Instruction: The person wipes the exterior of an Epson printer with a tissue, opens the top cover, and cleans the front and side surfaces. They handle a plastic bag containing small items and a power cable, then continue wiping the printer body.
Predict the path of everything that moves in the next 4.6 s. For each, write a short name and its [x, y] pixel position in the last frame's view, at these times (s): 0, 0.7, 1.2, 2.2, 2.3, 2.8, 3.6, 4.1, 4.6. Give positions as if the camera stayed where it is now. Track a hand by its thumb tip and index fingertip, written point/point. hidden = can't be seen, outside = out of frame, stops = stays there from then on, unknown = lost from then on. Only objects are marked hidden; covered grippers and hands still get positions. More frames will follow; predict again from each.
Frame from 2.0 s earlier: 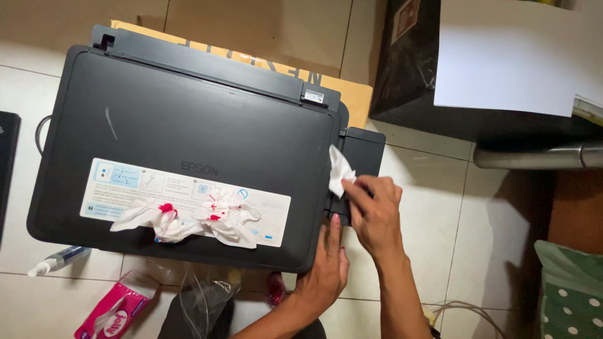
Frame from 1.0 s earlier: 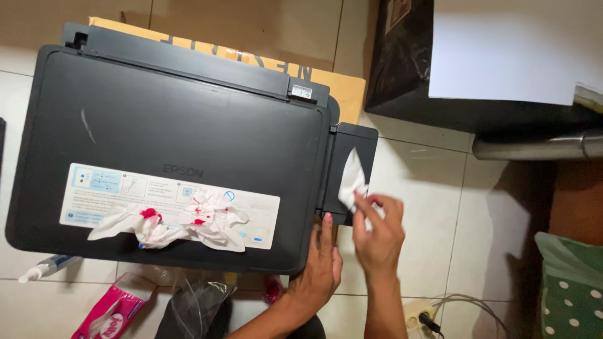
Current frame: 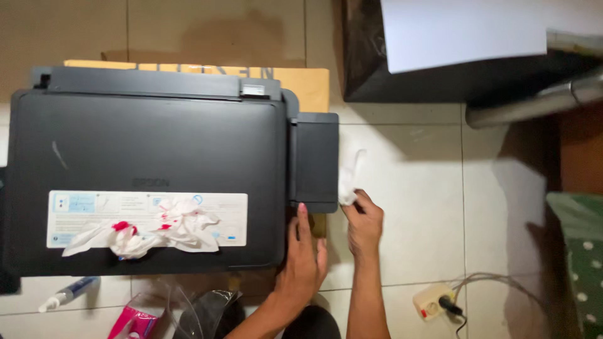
white ink-stained tissue: [350, 181] [332, 166] [343, 178] [326, 186] [325, 185] [337, 203] [351, 212] [340, 230] [343, 298]
left hand: [323, 242]/[298, 205] [330, 222]/[322, 171] [327, 221]/[320, 175] [306, 228]/[330, 126] [300, 227]/[324, 126] [297, 232]/[320, 126] [373, 265]/[364, 222] [339, 242]/[338, 236] [338, 304]/[341, 296]
right hand: [341, 202]/[340, 195] [329, 182]/[328, 179] [347, 191]/[342, 185] [328, 197]/[325, 190] [326, 200]/[324, 190] [337, 214]/[341, 206] [365, 224]/[359, 213] [349, 226]/[339, 228] [347, 321]/[341, 292]

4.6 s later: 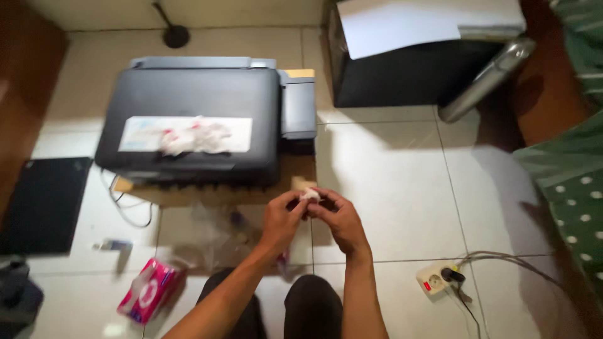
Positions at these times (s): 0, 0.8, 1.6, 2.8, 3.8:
white ink-stained tissue: [310, 196] [327, 201] [316, 149] [316, 134] [317, 131]
left hand: [307, 201]/[311, 200] [324, 206]/[326, 206] [310, 155]/[295, 136] [310, 150]/[303, 132] [314, 151]/[309, 132]
right hand: [312, 207]/[309, 193] [331, 209]/[333, 205] [318, 154]/[320, 149] [317, 139]/[317, 133] [318, 136]/[318, 132]

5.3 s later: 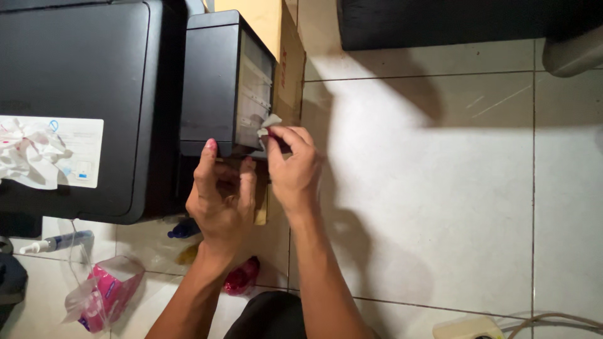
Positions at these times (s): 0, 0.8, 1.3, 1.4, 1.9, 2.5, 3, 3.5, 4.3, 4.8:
white ink-stained tissue: [269, 126] [253, 117] [227, 109] [207, 119] [162, 136] [183, 43] [184, 190] outside [283, 279] [264, 268]
left hand: [248, 162]/[211, 140] [248, 161]/[213, 138] [249, 171]/[214, 141] [249, 173]/[214, 145] [231, 172]/[215, 157] [225, 179]/[204, 152] [189, 278]/[140, 227] outside [130, 296]/[139, 284] [133, 284]/[144, 277]
right hand: [269, 133]/[272, 125] [254, 138]/[258, 124] [235, 134]/[231, 120] [221, 146]/[209, 130] [179, 144]/[166, 137] [193, 61]/[189, 48] [194, 211]/[203, 189] outside [280, 265]/[279, 262] [252, 273]/[263, 258]

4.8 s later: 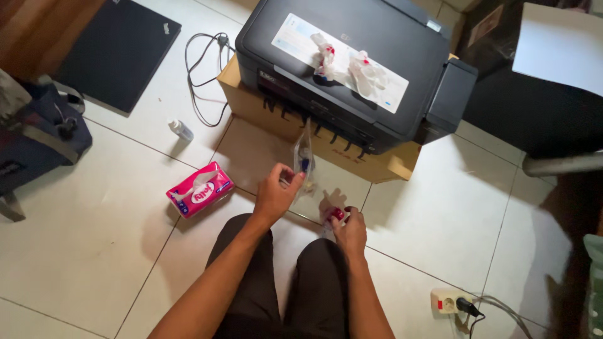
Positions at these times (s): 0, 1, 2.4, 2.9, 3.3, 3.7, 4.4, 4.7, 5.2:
white ink-stained tissue: [346, 217] [371, 205] hidden hidden hidden hidden hidden hidden [410, 100]
plastic-wrapped magenta ink bottle: [334, 218] [345, 200] [304, 168] [303, 171] [318, 171] [311, 171] [313, 175] stops
clear zip bag of ink bottles: [304, 164] [304, 170] [315, 164] [323, 161] [329, 162] [325, 162] [316, 167] [309, 170] [307, 169]
left hand: [303, 174]/[292, 176] [299, 179]/[298, 181] [305, 195]/[302, 192] [323, 197]/[308, 183] [319, 191]/[312, 179] [318, 188]/[311, 178] [302, 185]/[301, 178] [292, 169]/[289, 156] [288, 146]/[287, 125]
right hand: [333, 218]/[347, 209] [359, 203]/[365, 196] [316, 163]/[319, 162] [314, 165]/[326, 166] [328, 168]/[335, 166] [315, 168]/[307, 169] [320, 176]/[325, 166] [330, 155]/[332, 150] [402, 96]/[437, 72]

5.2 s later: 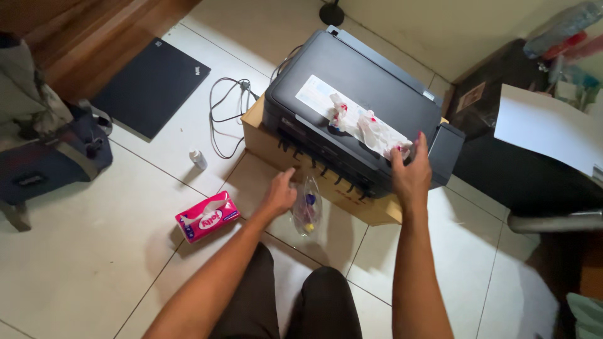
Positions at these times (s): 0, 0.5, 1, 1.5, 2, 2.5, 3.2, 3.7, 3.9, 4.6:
plastic-wrapped magenta ink bottle: [309, 214] [310, 214] [327, 230] [369, 280] [401, 327] [395, 310] [422, 328] [428, 309] [432, 313] [435, 297]
clear zip bag of ink bottles: [307, 207] [310, 206] [327, 231] [378, 282] outside [419, 326] [449, 338] [454, 317] [462, 320] [471, 301]
left hand: [292, 185]/[293, 166] [308, 182]/[307, 175] [309, 196]/[311, 194] [367, 248]/[368, 242] outside/[448, 307] [486, 326]/[473, 308] [500, 314]/[496, 295] [482, 289]/[473, 267] [476, 284]/[476, 271] [486, 261]/[497, 252]
right hand: [395, 148]/[423, 132] [319, 231]/[325, 227] [368, 236]/[370, 233] [434, 268]/[434, 271] [473, 303]/[477, 303] [498, 308]/[500, 307] [549, 323]/[542, 323] [561, 310]/[565, 310] [564, 310]/[562, 307] [582, 299]/[578, 295]

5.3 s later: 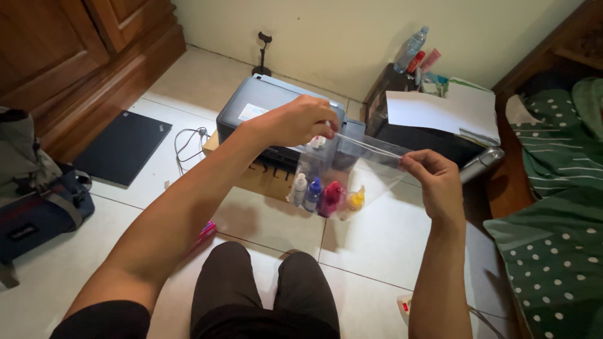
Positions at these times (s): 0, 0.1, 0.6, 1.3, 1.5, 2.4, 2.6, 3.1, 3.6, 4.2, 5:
plastic-wrapped magenta ink bottle: [331, 199] [328, 199] [313, 213] [302, 222] [303, 219] [301, 218] [300, 218] [299, 217] hidden hidden [298, 218]
clear zip bag of ink bottles: [341, 179] [338, 180] [315, 204] [306, 222] [303, 219] [300, 217] [299, 217] [297, 216] stops
left hand: [331, 131]/[336, 131] [327, 135]/[332, 133] [304, 180]/[304, 177] [295, 214]/[296, 212] [295, 214]/[295, 212] [299, 216]/[298, 214] [298, 216]/[297, 211] [293, 212]/[292, 210] [287, 208]/[285, 205] [288, 207]/[289, 202] [286, 212]/[287, 208]
right hand: [406, 161]/[404, 161] [401, 166]/[399, 165] [361, 204]/[363, 199] [334, 225]/[334, 220] [316, 222]/[317, 214] [309, 215]/[309, 209] [307, 213]/[307, 209] [310, 213]/[309, 211] [298, 211]/[299, 206] [297, 210]/[297, 207] [305, 214]/[305, 209]

